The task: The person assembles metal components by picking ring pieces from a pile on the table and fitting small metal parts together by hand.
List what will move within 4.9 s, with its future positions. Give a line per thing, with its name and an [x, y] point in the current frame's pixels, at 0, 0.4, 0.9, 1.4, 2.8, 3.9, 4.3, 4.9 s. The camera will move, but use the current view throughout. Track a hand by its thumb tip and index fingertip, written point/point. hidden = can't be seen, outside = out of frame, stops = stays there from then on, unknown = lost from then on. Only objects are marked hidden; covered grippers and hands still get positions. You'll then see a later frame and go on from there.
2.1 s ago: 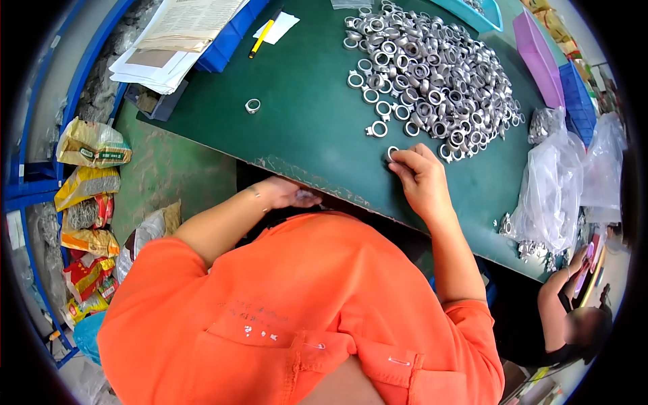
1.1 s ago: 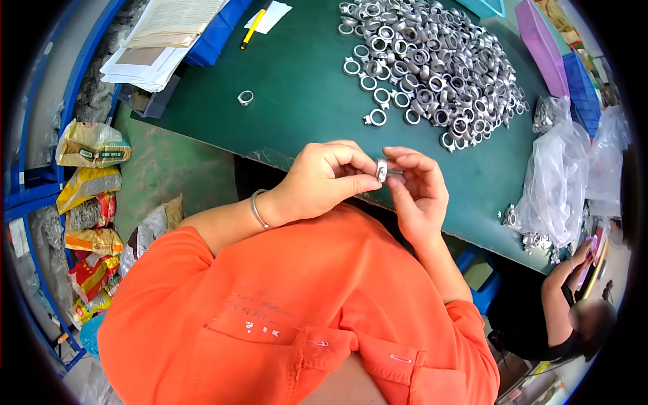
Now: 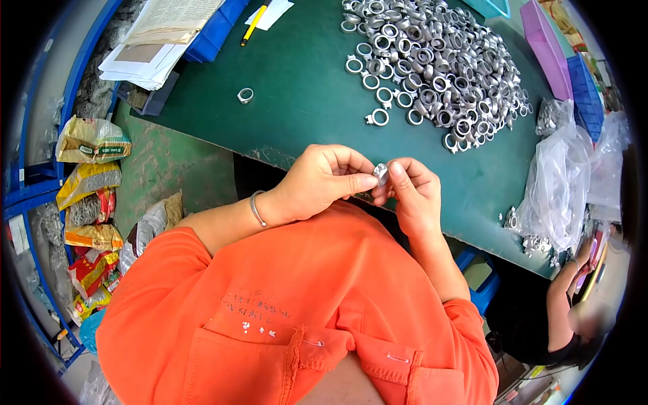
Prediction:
silver metal ring: [381, 174] [379, 159] [357, 156] [336, 154] [336, 152] [335, 172] hidden hidden
silver metal ring: [380, 117] [380, 117] [381, 121] [373, 150] hidden hidden hidden hidden
silver metal ring: [385, 95] [385, 95] [385, 95] [385, 95] [374, 152] [343, 156] [329, 145] [342, 166]
silver metal ring: [404, 100] [404, 100] [404, 100] [404, 100] [404, 100] [404, 100] [377, 128] [381, 157]
left hand: [373, 178]/[378, 176] [356, 153]/[378, 155] [347, 146]/[347, 150] [365, 161]/[366, 163] [363, 155]/[368, 157] [351, 138]/[362, 147] [352, 139]/[356, 146] [371, 170]/[369, 163]
right hand: [394, 164]/[381, 170] [376, 172]/[391, 169] [387, 129]/[389, 121] [370, 166]/[380, 159] [373, 165]/[375, 157] [386, 139]/[389, 138] [382, 138]/[384, 138] [402, 153]/[388, 152]

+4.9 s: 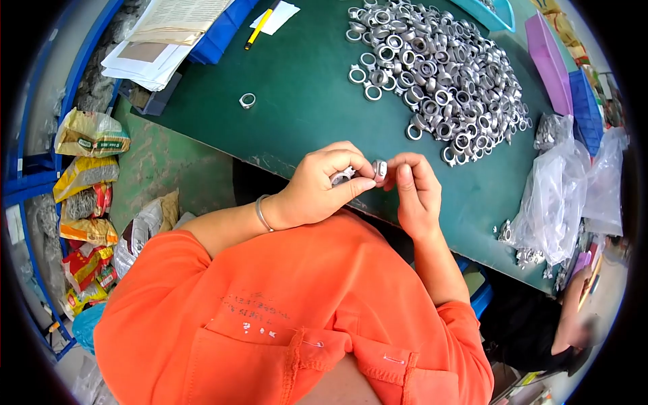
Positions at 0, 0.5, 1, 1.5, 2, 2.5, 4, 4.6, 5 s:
silver metal ring: [380, 170] [340, 184] [280, 201] hidden hidden hidden hidden hidden hidden
silver metal ring: [373, 92] [373, 92] [366, 134] [376, 179] [374, 183] [377, 176] [355, 180] [348, 162] [337, 161]
silver metal ring: hidden hidden hidden hidden hidden hidden [386, 175] [392, 159] hidden
left hand: [369, 182]/[368, 175] [346, 152]/[359, 155] [289, 181]/[294, 187] [328, 188]/[332, 183] [366, 202]/[363, 181] [369, 188]/[371, 175] [376, 189]/[376, 184] [366, 168]/[366, 149] [358, 163]/[355, 152]
right hand: [401, 167]/[387, 165] [361, 194]/[361, 190] [372, 144]/[374, 142] [376, 192]/[379, 186] [373, 189]/[378, 184] [378, 187]/[384, 182] [406, 163]/[386, 159] [389, 168]/[397, 144] outside

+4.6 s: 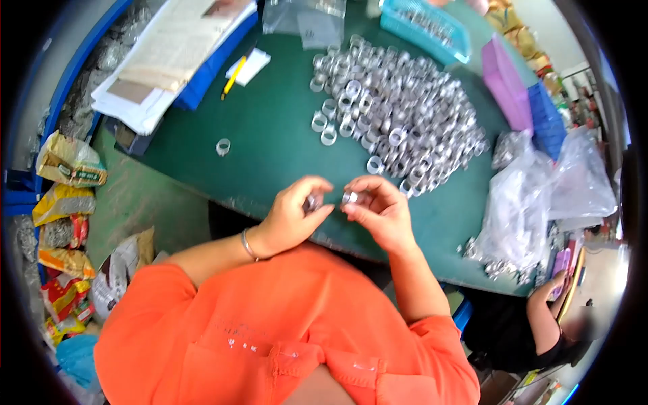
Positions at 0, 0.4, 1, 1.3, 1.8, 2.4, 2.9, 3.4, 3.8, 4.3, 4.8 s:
silver metal ring: [312, 202] [304, 202] [297, 197] [298, 198] [303, 201] [309, 204] [327, 218] [331, 230] [324, 226] hidden hidden
silver metal ring: hidden hidden hidden hidden hidden hidden [368, 227] [359, 227] [359, 230] [330, 229] [320, 214]
left hand: [329, 207]/[327, 190] [322, 203]/[318, 193] [315, 196]/[314, 191] [315, 197]/[314, 193] [316, 199]/[313, 197] [324, 204]/[319, 201] [345, 225]/[347, 221] [347, 239]/[349, 235] [343, 238]/[346, 228] [336, 209]/[350, 214] [343, 219]/[345, 216]
right hand: [348, 206]/[354, 184] [463, 30]/[463, 28] [301, 128]/[312, 103] [324, 189]/[326, 162] [287, 97]/[295, 70] [411, 169]/[412, 160] [366, 239]/[369, 231] [372, 227]/[372, 213] [356, 238]/[366, 225] [340, 248]/[346, 238] [350, 228]/[354, 221]

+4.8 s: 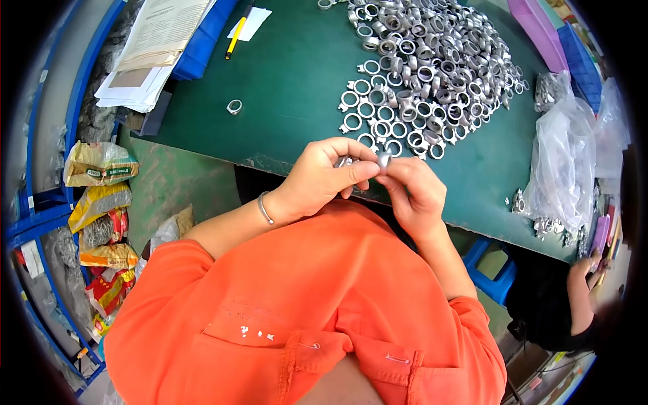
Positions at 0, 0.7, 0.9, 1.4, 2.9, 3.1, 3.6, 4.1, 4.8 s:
silver metal ring: hidden hidden hidden hidden [396, 177] [390, 182] [378, 183] [367, 189] [325, 176]
left hand: [372, 166]/[374, 162] [368, 173]/[370, 162] [367, 172]/[370, 162] [370, 174]/[373, 163] [318, 153]/[334, 161] [330, 207]/[335, 197] [365, 192]/[367, 183] [348, 173]/[366, 182] [353, 182]/[353, 183]
right hand: [381, 176]/[385, 167] [385, 178]/[397, 177] [388, 180]/[402, 179] [383, 179]/[390, 165] [397, 181]/[405, 174] [389, 190]/[395, 180] [374, 196]/[381, 188] [363, 209]/[373, 201] [360, 189]/[362, 185]

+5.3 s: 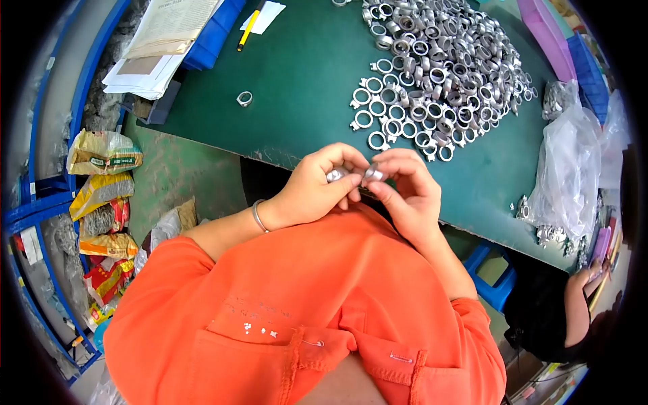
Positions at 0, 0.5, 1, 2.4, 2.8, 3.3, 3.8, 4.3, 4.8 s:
silver metal ring: hidden hidden hidden [385, 171] [381, 170] [366, 179] [333, 171] [338, 168] [339, 168]
silver metal ring: [377, 141] [377, 141] [377, 141] [377, 141] [377, 141] [377, 141] [374, 157] [379, 158] [379, 165]
left hand: [362, 178]/[365, 167] [358, 174]/[364, 163] [360, 165]/[362, 163] [373, 172]/[378, 172] [365, 166]/[371, 168] [362, 163]/[370, 172] [352, 158]/[353, 162] [364, 174]/[366, 167] [363, 175]/[365, 162]
right hand: [372, 185]/[378, 168] [371, 181]/[372, 166] [369, 187]/[375, 174] [390, 172]/[389, 155] [386, 173]/[390, 166] [361, 194]/[372, 189] [371, 170]/[375, 166] [375, 176]/[383, 169] [379, 177]/[389, 176]

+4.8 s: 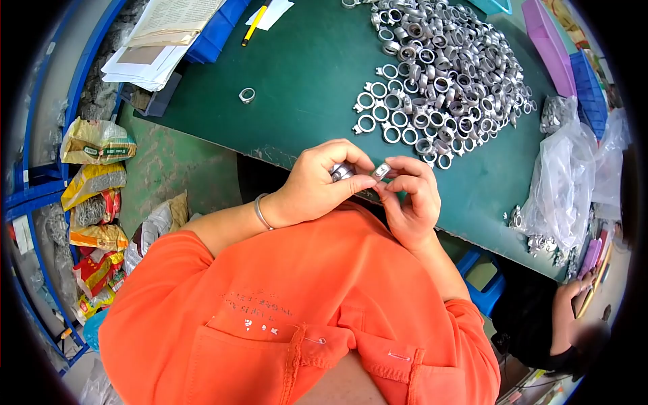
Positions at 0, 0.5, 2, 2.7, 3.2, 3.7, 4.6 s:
silver metal ring: [381, 171] [289, 212] hidden hidden hidden hidden hidden
silver metal ring: [392, 134] [391, 140] hidden [339, 168] hidden hidden hidden
silver metal ring: [366, 124] [366, 124] [366, 124] [375, 167] [373, 166] [325, 154] [335, 173]
silver metal ring: hidden hidden [379, 112] [379, 112] [379, 112] [367, 130] [360, 150]
left hand: [365, 180]/[368, 167] [303, 192]/[313, 201] [341, 151]/[342, 161] [363, 173]/[364, 170] [354, 152]/[370, 154] [350, 151]/[353, 154] [346, 142]/[355, 144]
right hand: [380, 182]/[391, 182] [394, 149]/[395, 143] [383, 148]/[370, 133] [369, 177]/[382, 167] [373, 181]/[378, 166] [372, 144]/[376, 138] [358, 170]/[364, 147]

